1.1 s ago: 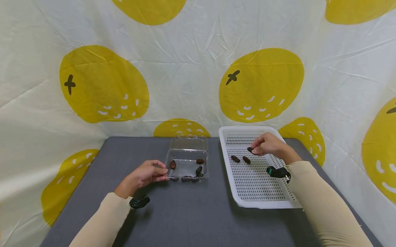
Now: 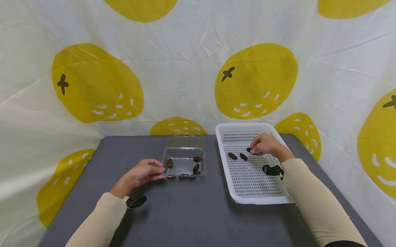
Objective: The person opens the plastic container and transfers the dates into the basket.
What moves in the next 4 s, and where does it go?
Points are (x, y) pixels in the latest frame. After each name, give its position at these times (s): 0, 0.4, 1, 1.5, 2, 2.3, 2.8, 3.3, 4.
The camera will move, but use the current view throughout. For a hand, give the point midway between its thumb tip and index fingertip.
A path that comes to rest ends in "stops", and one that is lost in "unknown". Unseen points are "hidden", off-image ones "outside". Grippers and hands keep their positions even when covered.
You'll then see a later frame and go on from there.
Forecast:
dark brown date: (249, 150) (250, 153) (251, 155) (251, 155) (252, 159) stops
right hand: (256, 151) (256, 154) (257, 155) (257, 155) (246, 147) (235, 145) (218, 144) (196, 150) (175, 166)

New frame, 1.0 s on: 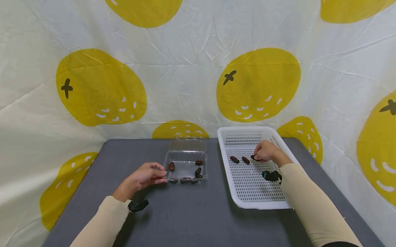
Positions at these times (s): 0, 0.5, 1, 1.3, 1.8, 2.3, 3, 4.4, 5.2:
dark brown date: (173, 180) (173, 180) (173, 180) (173, 180) (173, 180) (173, 180) (173, 180) (175, 170) (192, 156)
right hand: (260, 158) (260, 158) (248, 150) (237, 147) (221, 147) (198, 153) (177, 169) (178, 170) (195, 156)

